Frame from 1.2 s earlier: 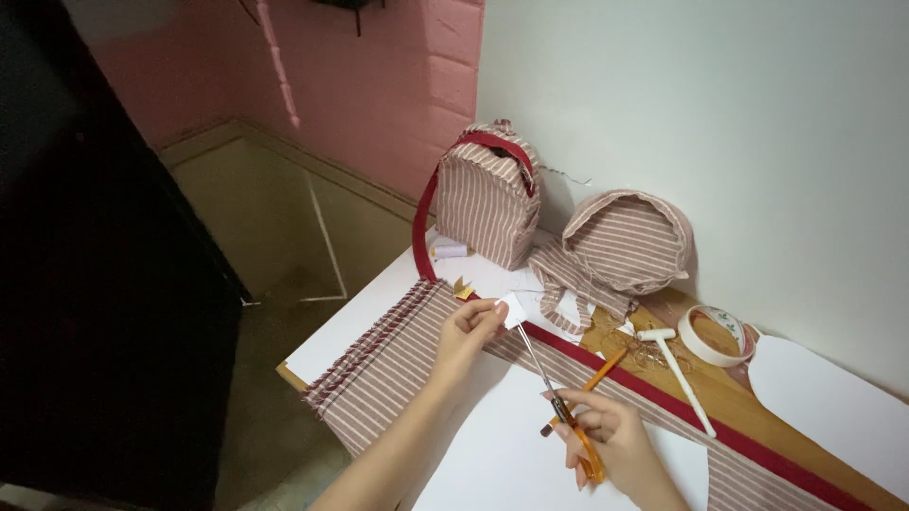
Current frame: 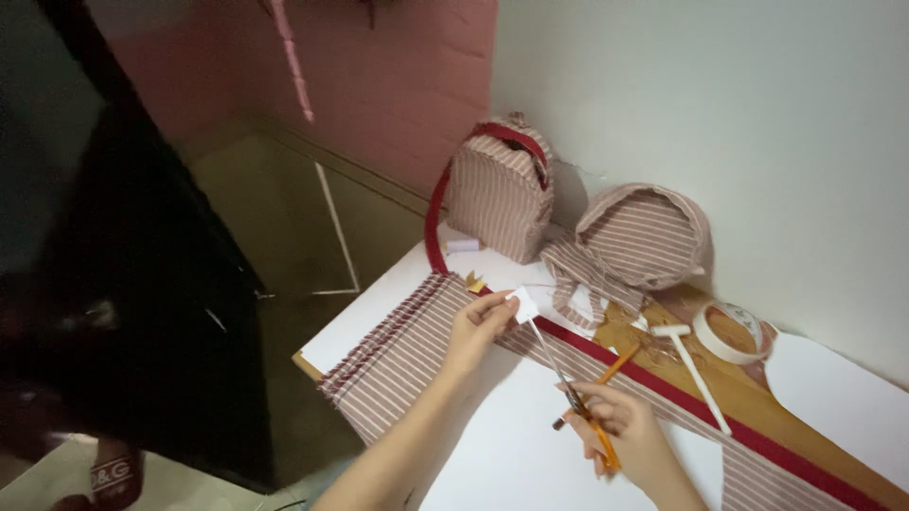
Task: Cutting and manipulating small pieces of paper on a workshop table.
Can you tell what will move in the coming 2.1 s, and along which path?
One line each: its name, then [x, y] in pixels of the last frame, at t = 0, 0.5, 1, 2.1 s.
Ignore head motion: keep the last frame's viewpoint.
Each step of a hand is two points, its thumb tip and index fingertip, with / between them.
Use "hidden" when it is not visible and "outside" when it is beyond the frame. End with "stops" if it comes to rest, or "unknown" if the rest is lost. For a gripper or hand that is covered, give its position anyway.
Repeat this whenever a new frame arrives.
small white paper piece: [524, 305] [517, 297] [565, 349] [600, 373]
orange-handled scissors: [574, 399] [615, 396] [658, 370] [669, 365]
left hand: [517, 305]/[522, 295] [508, 300]/[507, 294] [560, 350]/[560, 333] [589, 379]/[581, 356]
right hand: [567, 419]/[561, 384] [602, 412]/[597, 385] [603, 381]/[635, 362] [618, 377]/[638, 351]

